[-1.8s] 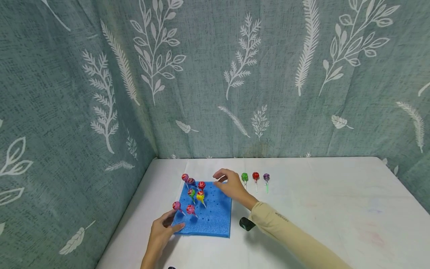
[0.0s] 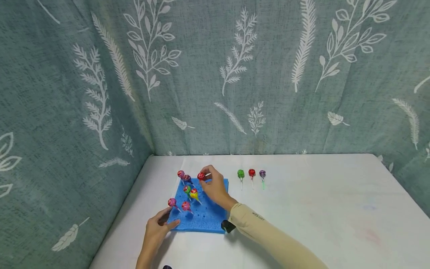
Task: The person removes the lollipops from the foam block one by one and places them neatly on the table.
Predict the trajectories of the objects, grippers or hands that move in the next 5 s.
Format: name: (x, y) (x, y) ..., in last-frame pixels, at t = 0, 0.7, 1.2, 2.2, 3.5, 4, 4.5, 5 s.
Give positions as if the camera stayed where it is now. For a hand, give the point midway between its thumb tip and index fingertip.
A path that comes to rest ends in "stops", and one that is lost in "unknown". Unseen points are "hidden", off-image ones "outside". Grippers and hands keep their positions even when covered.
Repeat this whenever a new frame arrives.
red lollipop: (201, 177) (217, 175) (231, 171) (258, 167) (272, 169) (272, 171) stops
right hand: (195, 177) (210, 174) (224, 170) (252, 166) (266, 168) (266, 170) stops

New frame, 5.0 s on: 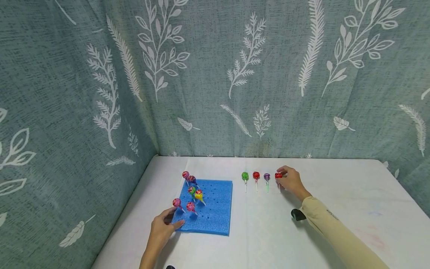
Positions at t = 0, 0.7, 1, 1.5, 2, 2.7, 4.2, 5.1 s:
right hand: (270, 174) (270, 171) (263, 168) (246, 169) (231, 175) (213, 182) (191, 195) (196, 189)

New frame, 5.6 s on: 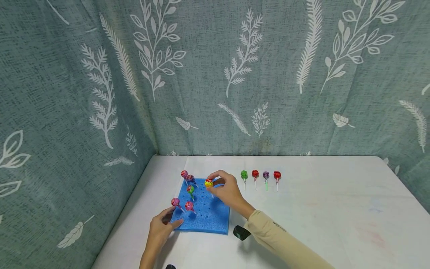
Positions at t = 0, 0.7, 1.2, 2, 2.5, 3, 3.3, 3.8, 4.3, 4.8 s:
yellow lollipop: (209, 184) (227, 178) (239, 175) (256, 172) (266, 171) (273, 170) (276, 170) (285, 171) (288, 171) (290, 172)
right hand: (202, 183) (220, 177) (233, 174) (250, 171) (259, 170) (265, 169) (269, 169) (277, 168) (281, 169) (283, 170)

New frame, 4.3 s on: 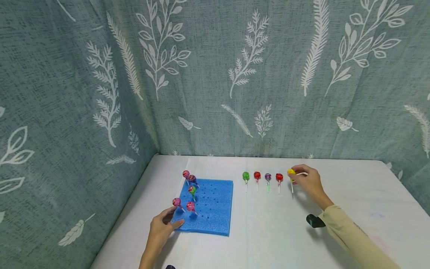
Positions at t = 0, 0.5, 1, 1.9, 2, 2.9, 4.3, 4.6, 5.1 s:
right hand: (283, 171) (285, 172) (286, 175) (284, 174) (284, 174) (269, 172) (240, 180) (233, 185) (216, 192)

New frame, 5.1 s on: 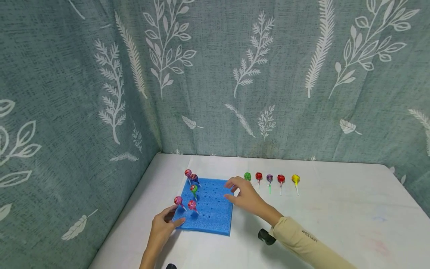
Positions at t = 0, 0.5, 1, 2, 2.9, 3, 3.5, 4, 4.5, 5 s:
pink lollipop: (192, 205) (192, 205) (192, 205) (192, 206) (196, 197) (197, 196) (206, 190) (215, 187) (223, 186) (232, 186)
right hand: (218, 191) (204, 196) (192, 200) (185, 206) (188, 196) (190, 195) (199, 188) (208, 185) (215, 185) (225, 185)

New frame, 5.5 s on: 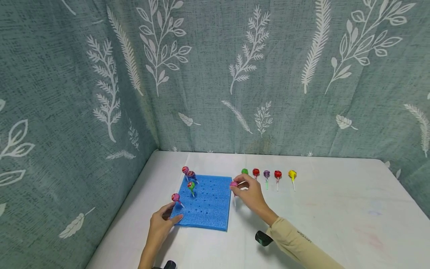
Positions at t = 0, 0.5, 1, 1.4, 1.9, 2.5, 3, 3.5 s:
pink lollipop: (234, 185) (238, 188) (241, 191) (243, 195) stops
right hand: (226, 183) (231, 186) (235, 189) (236, 191) (235, 194) (235, 193) (234, 191) (234, 195)

